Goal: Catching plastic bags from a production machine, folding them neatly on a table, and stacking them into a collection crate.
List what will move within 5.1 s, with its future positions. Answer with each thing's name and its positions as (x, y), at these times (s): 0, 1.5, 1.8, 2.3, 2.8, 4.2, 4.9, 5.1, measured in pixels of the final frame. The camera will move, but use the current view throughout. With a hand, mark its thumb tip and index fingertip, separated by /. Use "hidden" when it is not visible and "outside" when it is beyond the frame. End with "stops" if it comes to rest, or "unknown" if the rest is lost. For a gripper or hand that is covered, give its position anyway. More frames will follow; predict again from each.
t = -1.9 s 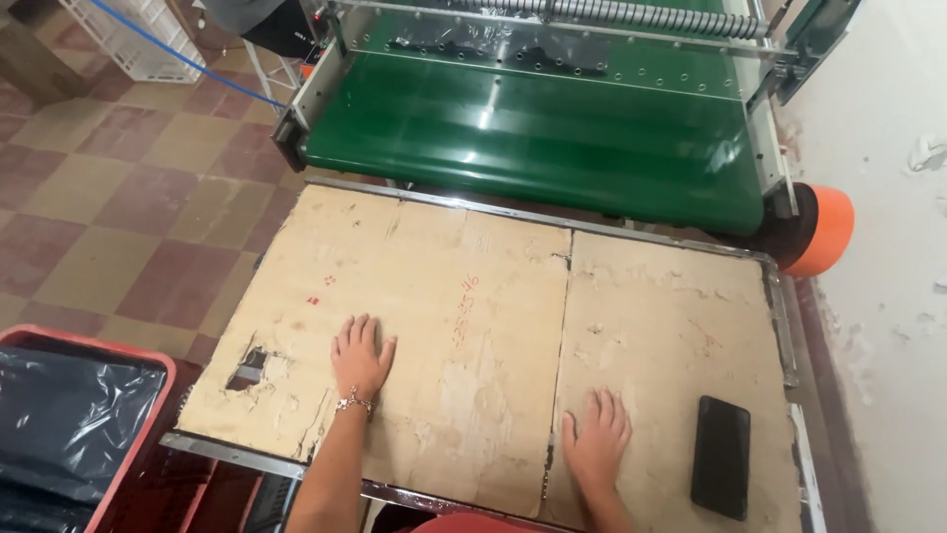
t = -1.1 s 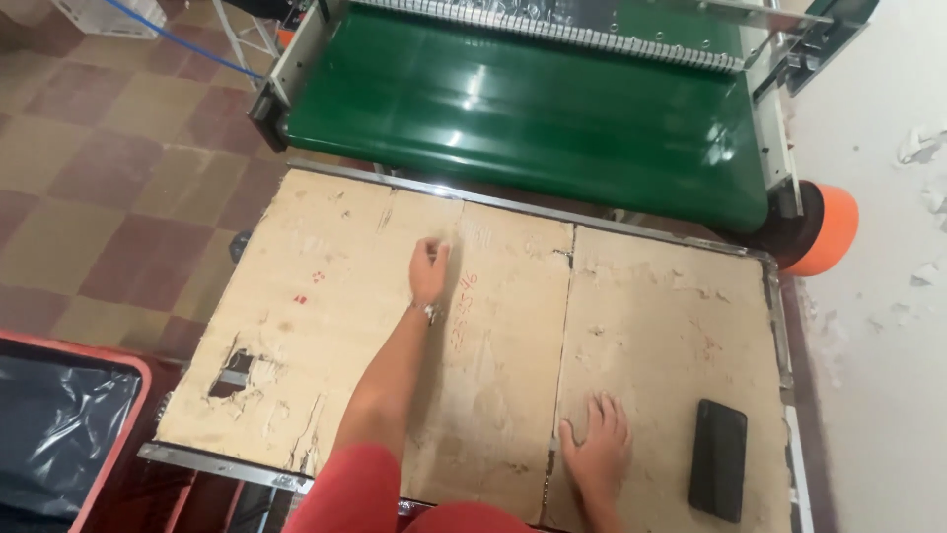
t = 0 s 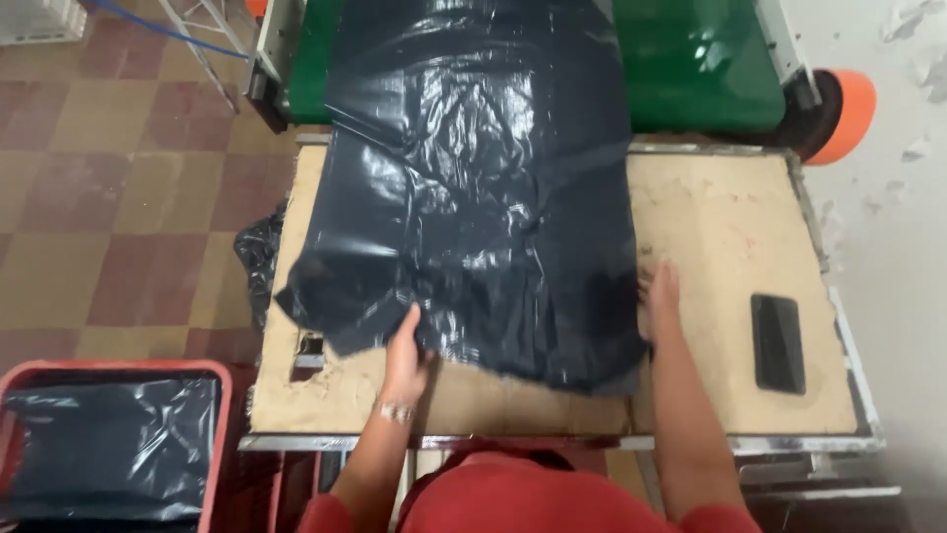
bunch of black plastic bags: (473, 185) (493, 255) (502, 179) (506, 206) (522, 262) (511, 242) (508, 254) (510, 257)
left hand: (422, 295)/(428, 308) (386, 144)/(362, 190) (375, 205)/(342, 185) (331, 304)/(317, 305) (333, 366)/(329, 375) (425, 254)/(403, 226) (501, 186)/(499, 181) (483, 154)/(502, 172)
right hand: (666, 257)/(663, 260) (823, 243)/(798, 226) (699, 267)/(708, 255) (670, 308)/(675, 313) (702, 394)/(707, 401) (622, 269)/(644, 238) (629, 132)/(659, 140) (641, 123)/(650, 125)

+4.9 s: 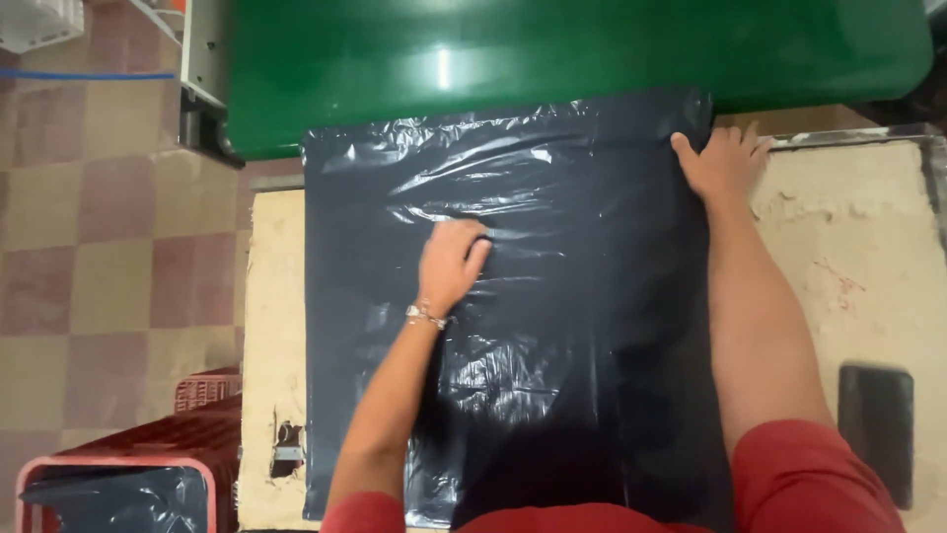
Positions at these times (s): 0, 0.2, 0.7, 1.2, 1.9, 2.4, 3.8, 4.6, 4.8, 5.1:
bunch of black plastic bags: (511, 311) (517, 303) (509, 365) (510, 372) (511, 368) (528, 371) (527, 395) (525, 394) (530, 384) (515, 439)
left hand: (491, 241)/(489, 231) (460, 207)/(491, 220) (285, 241)/(331, 240) (312, 257)/(315, 251) (400, 242)/(386, 211) (353, 259)/(347, 248) (393, 443)/(381, 402) (372, 431)/(340, 393) (390, 460)/(402, 443) outside
right hand: (671, 135)/(717, 133) (686, 129)/(701, 128) (719, 311)/(705, 310) (752, 349)/(706, 318) (593, 294)/(590, 278) (684, 249)/(688, 234) (563, 456)/(584, 413) (689, 382)/(742, 365) (492, 450)/(491, 413) outside/(450, 503)

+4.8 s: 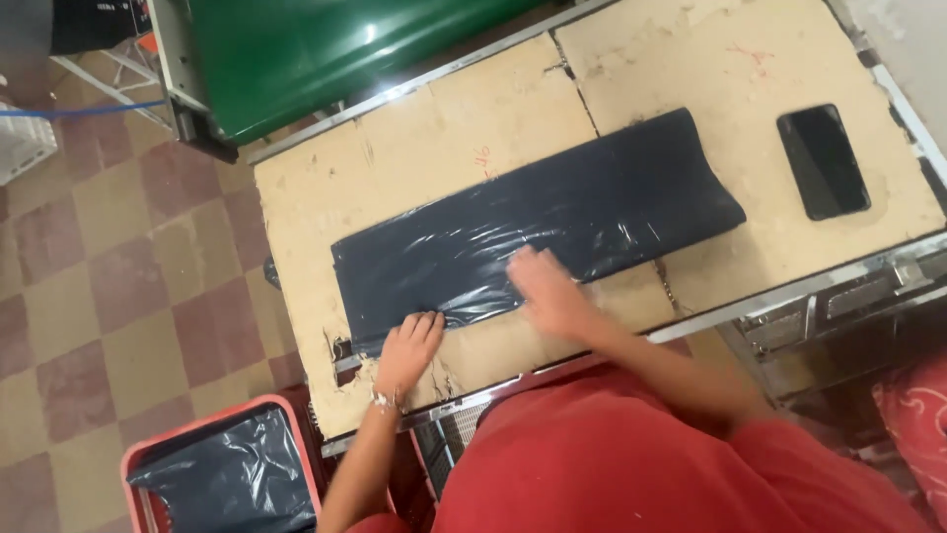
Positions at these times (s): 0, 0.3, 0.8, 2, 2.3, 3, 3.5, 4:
bunch of black plastic bags: (533, 230) (533, 267) (616, 219) (636, 229) (638, 220) (359, 409) outside outside
left hand: (437, 335)/(443, 317) (507, 381)/(490, 376) (515, 267)/(515, 274) (646, 308)/(617, 273) (580, 209)/(525, 205) (307, 483)/(268, 471) outside (151, 503)/(127, 524)
right hand: (521, 302)/(509, 268) (496, 378)/(498, 347) (643, 288)/(639, 296) (651, 357)/(636, 305) (665, 332)/(649, 289) (420, 290)/(408, 281) (221, 448)/(215, 437) (259, 515)/(215, 488)

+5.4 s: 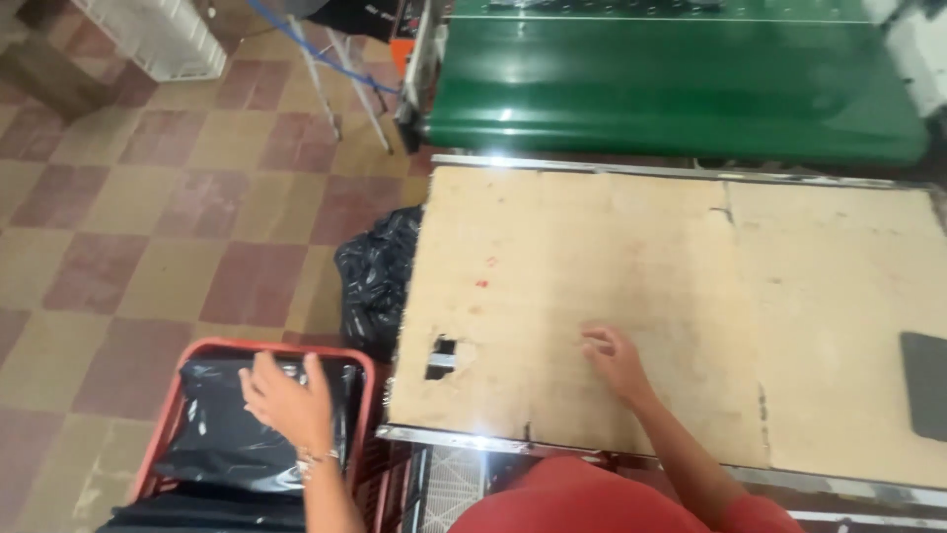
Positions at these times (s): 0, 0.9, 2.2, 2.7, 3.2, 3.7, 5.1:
bunch of black plastic bags: (604, 4) (604, 4) hidden hidden hidden hidden (596, 316)
left hand: (310, 356)/(266, 353) (589, 310)/(580, 316) (597, 317)/(584, 328) (595, 318)/(583, 329) (592, 315)/(581, 328) (600, 211)/(597, 219) (578, 439)/(568, 447)
right hand: (585, 346)/(583, 336) (733, 352)/(752, 326) (728, 336)/(749, 309) (727, 335)/(749, 308) (728, 337)/(749, 309) (735, 342)/(756, 313) (812, 405)/(824, 386)

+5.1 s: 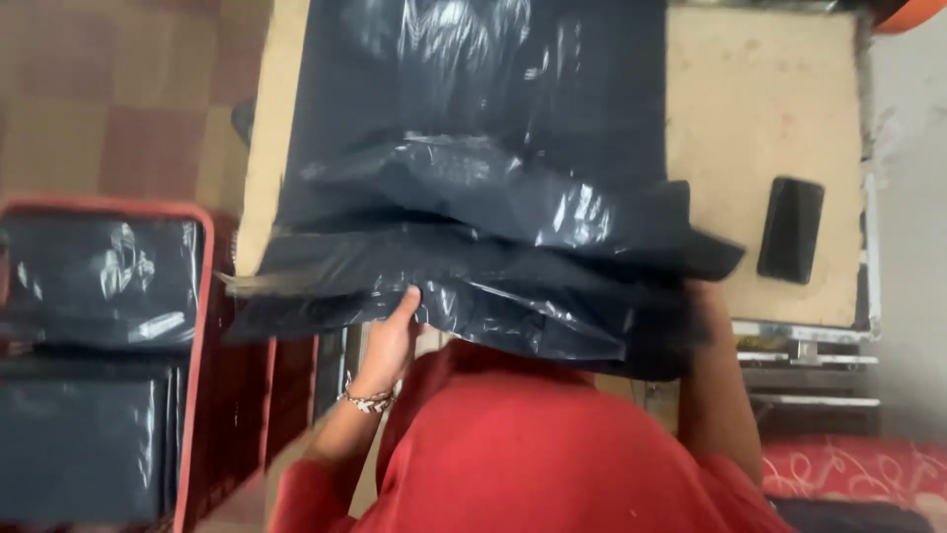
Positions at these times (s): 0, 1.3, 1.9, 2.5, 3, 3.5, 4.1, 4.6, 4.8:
bunch of black plastic bags: (481, 170) (473, 250) (473, 240) (470, 202) (479, 186) (497, 297) (500, 47) (485, 18) (497, 62)
left hand: (414, 287)/(415, 297) (546, 329)/(548, 308) (541, 309)/(550, 296) (550, 409)/(559, 372) (283, 273)/(291, 282) (190, 404)/(185, 380) outside (298, 152)/(297, 162) (293, 177)/(289, 185)
right hand: (664, 250)/(683, 232) (645, 333)/(649, 324) (640, 334)/(633, 335) (634, 339)/(633, 338) (622, 312)/(630, 314) (823, 453)/(822, 414) outside (701, 153)/(708, 167) (714, 189)/(720, 208)

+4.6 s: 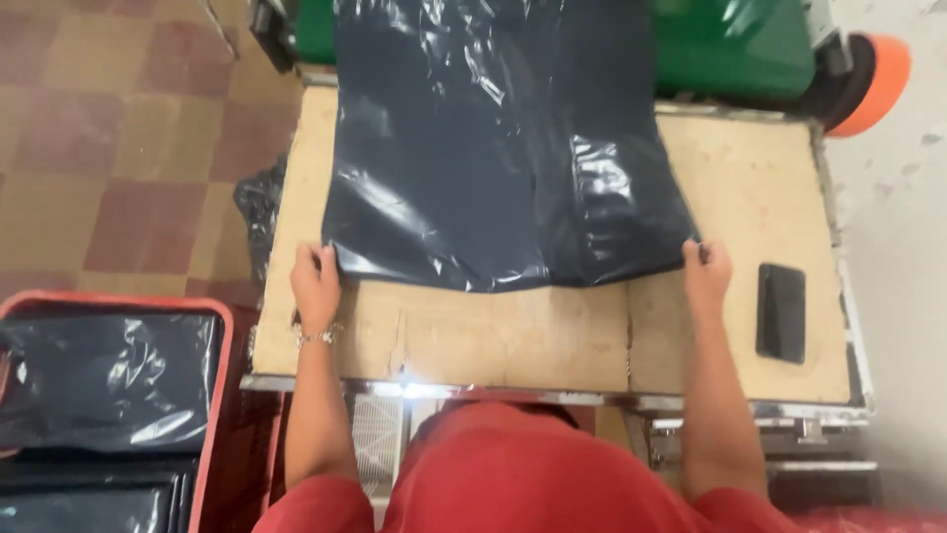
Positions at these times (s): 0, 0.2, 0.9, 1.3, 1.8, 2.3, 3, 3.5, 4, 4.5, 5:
bunch of black plastic bags: (500, 133) (510, 169) (506, 243) (514, 232) (515, 218) (519, 219) (535, 240) (521, 257) (527, 253) (526, 264) (552, 217)
left hand: (326, 250)/(323, 258) (318, 272)/(313, 279) (434, 347)/(423, 330) (460, 322)/(448, 280) (492, 224)/(487, 191) (507, 186)/(502, 151) (356, 131)/(410, 155) (348, 167)/(340, 155) (434, 156)/(417, 121) (368, 160)/(367, 154) (334, 206)/(339, 201)
right hand: (693, 244)/(700, 255) (709, 276)/(716, 293) (616, 352)/(628, 335) (578, 320)/(605, 281) (536, 260)/(532, 228) (623, 129)/(653, 106) (684, 204)/(689, 200) (699, 225)/(673, 224) (530, 201)/(532, 166) (641, 180)/(640, 169) (726, 224)/(716, 210)

